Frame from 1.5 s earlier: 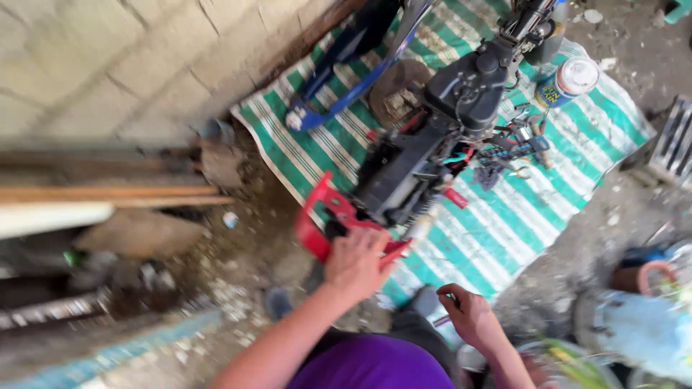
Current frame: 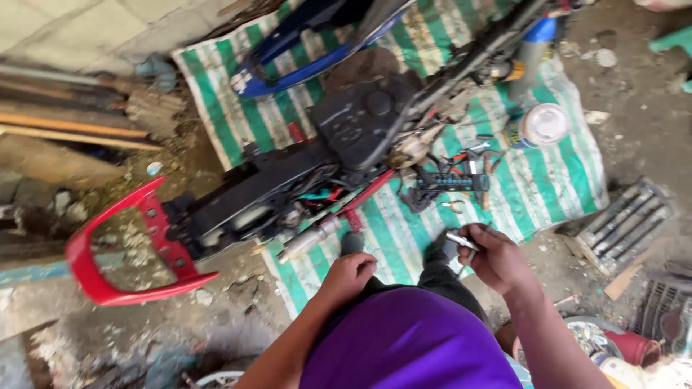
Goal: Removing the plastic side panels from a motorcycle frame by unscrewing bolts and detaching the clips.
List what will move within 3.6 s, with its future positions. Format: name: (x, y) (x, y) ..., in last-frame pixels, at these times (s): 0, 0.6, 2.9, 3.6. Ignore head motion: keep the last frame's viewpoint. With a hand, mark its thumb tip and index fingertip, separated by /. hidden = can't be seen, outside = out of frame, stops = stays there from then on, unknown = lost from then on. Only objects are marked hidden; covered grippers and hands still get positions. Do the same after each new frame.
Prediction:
small metal T-handle socket wrench: (463, 241) (563, 211) hidden outside
left hand: (374, 264)/(376, 259) (538, 201)/(534, 200) (588, 112)/(579, 114) outside
right hand: (473, 230)/(464, 232) (602, 221)/(582, 209) outside outside

